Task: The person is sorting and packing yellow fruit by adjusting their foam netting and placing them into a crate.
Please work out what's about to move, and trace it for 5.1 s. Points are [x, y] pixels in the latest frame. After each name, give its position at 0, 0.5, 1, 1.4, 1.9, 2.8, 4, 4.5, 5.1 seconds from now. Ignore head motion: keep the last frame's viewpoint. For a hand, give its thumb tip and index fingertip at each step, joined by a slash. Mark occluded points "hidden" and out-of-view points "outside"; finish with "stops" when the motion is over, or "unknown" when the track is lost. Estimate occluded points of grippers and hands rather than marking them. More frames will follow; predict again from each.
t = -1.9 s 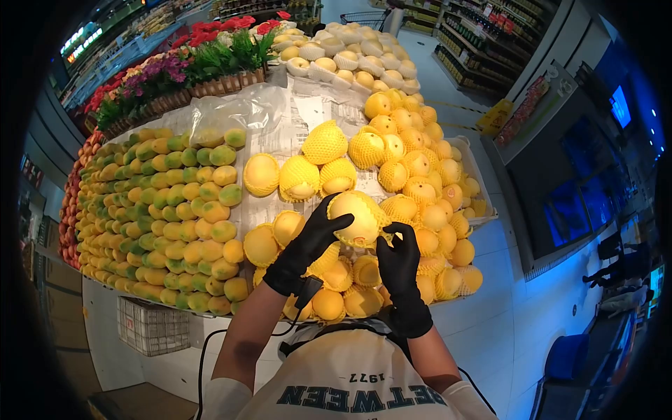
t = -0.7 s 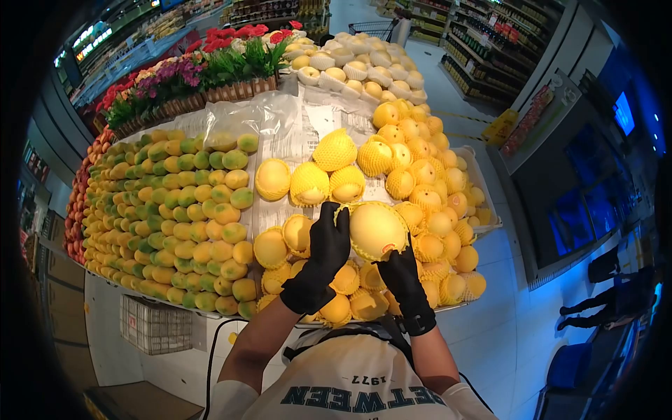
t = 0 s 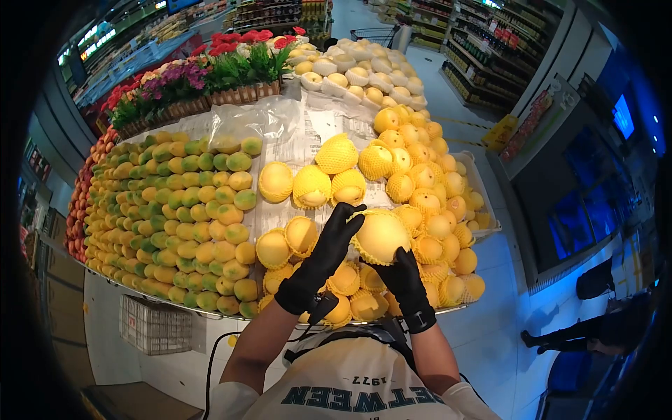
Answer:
yellow mango in foam net with red sticker: [380, 236] [376, 242] [376, 243] [376, 239] [364, 234] [372, 246] [364, 245] [355, 243] [370, 234]
left hand: [361, 217]/[362, 212] [352, 226]/[355, 213] [347, 221]/[345, 217] [351, 229]/[347, 223] [340, 229]/[353, 222] [346, 234]/[341, 229] [337, 219]/[363, 223] [328, 212]/[357, 221] [359, 212]/[360, 211]
right hand: [398, 249]/[385, 229] [394, 256]/[390, 235] [395, 256]/[390, 238] [378, 249]/[400, 223] [382, 244]/[392, 227] [358, 269]/[389, 224] [393, 247]/[390, 237] [383, 250]/[388, 237] [362, 252]/[387, 222]

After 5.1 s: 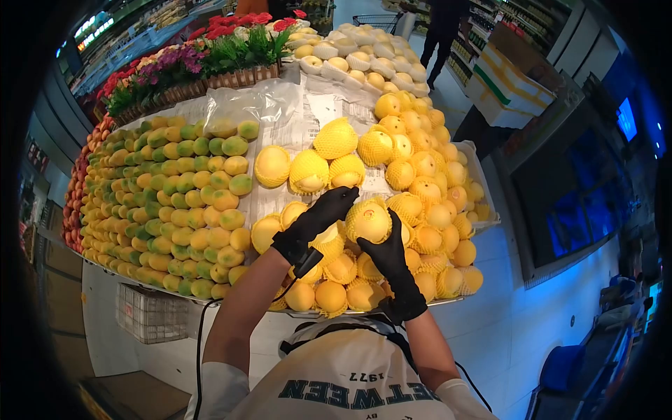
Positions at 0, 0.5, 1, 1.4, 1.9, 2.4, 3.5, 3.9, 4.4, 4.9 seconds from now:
yellow mango in foam net with red sticker: [369, 223] [373, 233] [371, 239] [371, 239] [359, 234] stops
large pale yellow mango in foam net: [328, 243] [328, 243] [328, 243] [328, 243] [328, 243] [319, 240] [318, 225] [317, 221] [330, 206] [325, 208]
golden mango in yellow foam net: [295, 217] [295, 217] [295, 217] [295, 217] [295, 217] [295, 222] [289, 218] [292, 221] [291, 230] [290, 230]
left hand: [357, 199]/[358, 198] [366, 248]/[371, 220] [361, 255]/[374, 220] [360, 256]/[368, 221] [310, 210]/[309, 196] [295, 240]/[294, 205] [296, 235]/[298, 202] [298, 239]/[301, 204] [298, 247]/[306, 212] [310, 217]/[317, 201]
right hand: [359, 241]/[386, 210] [367, 252]/[386, 224] [414, 246]/[423, 220] [390, 249]/[388, 224] [388, 240]/[390, 224] [321, 263]/[321, 220] [322, 240]/[323, 209] [321, 238]/[320, 203] [329, 216]/[340, 187] [324, 227]/[336, 189]

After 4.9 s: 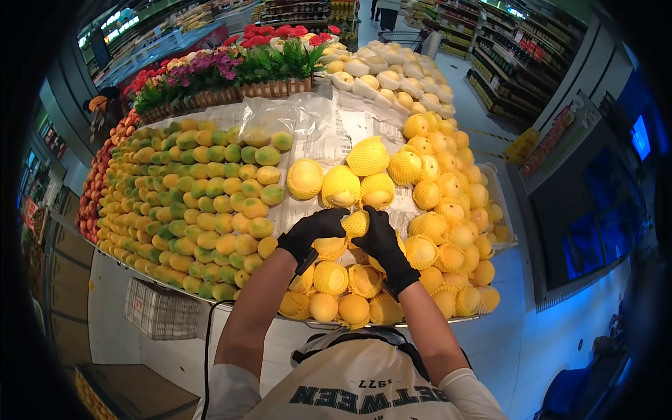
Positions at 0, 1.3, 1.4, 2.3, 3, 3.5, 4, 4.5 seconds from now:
large pale yellow mango in foam net: [355, 224] [362, 217] [366, 219] [363, 238] [380, 251] [389, 254] [382, 245] [366, 239]
left hand: [339, 231]/[346, 215] [356, 228]/[343, 193] [359, 235]/[349, 199] [373, 256]/[357, 225] [356, 245]/[362, 224] [355, 237]/[350, 226] [359, 245]/[367, 231] [379, 256]/[375, 229]
right hand: [353, 242]/[367, 206] [362, 258]/[392, 210] [384, 248]/[392, 216] [392, 258]/[392, 233] [378, 290]/[404, 232] [375, 284]/[414, 235] [375, 272]/[407, 224] [391, 257]/[403, 224]

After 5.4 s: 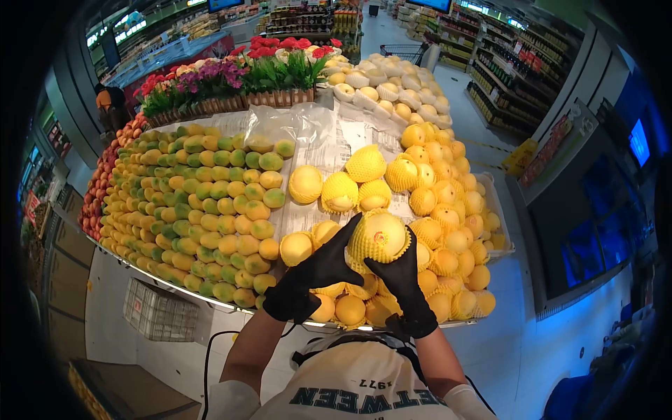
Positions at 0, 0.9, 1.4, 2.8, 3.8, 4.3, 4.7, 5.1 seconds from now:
large pale yellow mango in foam net: [380, 237] [384, 265] [377, 246] [352, 234] [355, 232] stops
golden mango in yellow foam net: [296, 249] [296, 249] [296, 249] [296, 249] [299, 240] [300, 221] [302, 217] [299, 224]
left hand: [366, 276]/[365, 219] [369, 288]/[368, 235] [335, 257]/[342, 223] [306, 226]/[305, 207] [298, 254]/[308, 225] [306, 230]/[316, 208] [302, 234]/[315, 207] [326, 242]/[338, 217]
right hand: [366, 262]/[394, 225] [381, 285]/[400, 244] [365, 262]/[393, 233] [348, 255]/[353, 224] [352, 247]/[359, 220] [351, 248]/[357, 220] [348, 246]/[355, 218] [346, 247]/[349, 218]

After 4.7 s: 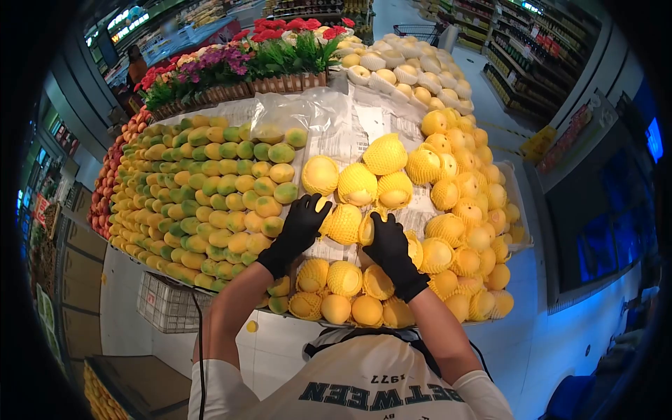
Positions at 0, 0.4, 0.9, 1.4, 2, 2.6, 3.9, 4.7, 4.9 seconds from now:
yellow mango in foam net with red sticker: [410, 251] [410, 251] [410, 251] [394, 258] [393, 258] [407, 259] [398, 259] [402, 258] [406, 259]
large pale yellow mango in foam net: [374, 229] [373, 227] [361, 254] [369, 254] [373, 254] [369, 254] [369, 253] [375, 253] [376, 256]
left hand: [317, 232]/[330, 204] [342, 241]/[355, 215] [335, 232]/[347, 213] [370, 278]/[364, 235] [373, 276]/[369, 237] [356, 275]/[338, 248] [384, 266]/[368, 245] [383, 266]/[367, 241] [381, 275]/[374, 245]
right hand: [366, 245]/[374, 216] [363, 247]/[367, 216] [363, 277]/[355, 244] [396, 273]/[394, 235] [396, 277]/[396, 239] [433, 271]/[434, 262] [382, 239]/[378, 234] [395, 248]/[388, 230] [402, 253]/[398, 239]

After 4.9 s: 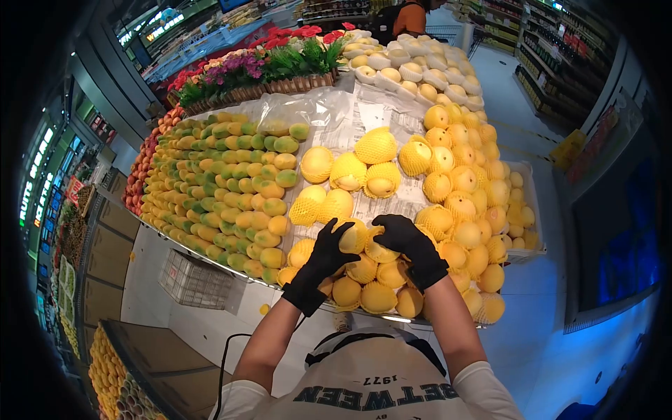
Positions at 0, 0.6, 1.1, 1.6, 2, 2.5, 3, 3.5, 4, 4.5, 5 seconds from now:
left hand: [356, 255]/[350, 226] [337, 235]/[344, 233] [325, 243]/[328, 231] [346, 258]/[347, 224] [314, 241]/[310, 221] [279, 257]/[276, 245] [287, 240]/[288, 245] [307, 261]/[303, 266] [402, 317]/[399, 327] [464, 317]/[465, 316] [495, 284]/[497, 278]
right hand: [377, 237]/[375, 223] [366, 235]/[366, 230] [389, 235]/[391, 215] [406, 272]/[407, 265] [396, 271]/[395, 269] [361, 249]/[366, 252] [366, 264]/[371, 274] [415, 329]/[407, 345] [474, 365]/[467, 375] [496, 352]/[493, 348] [531, 301]/[528, 300]

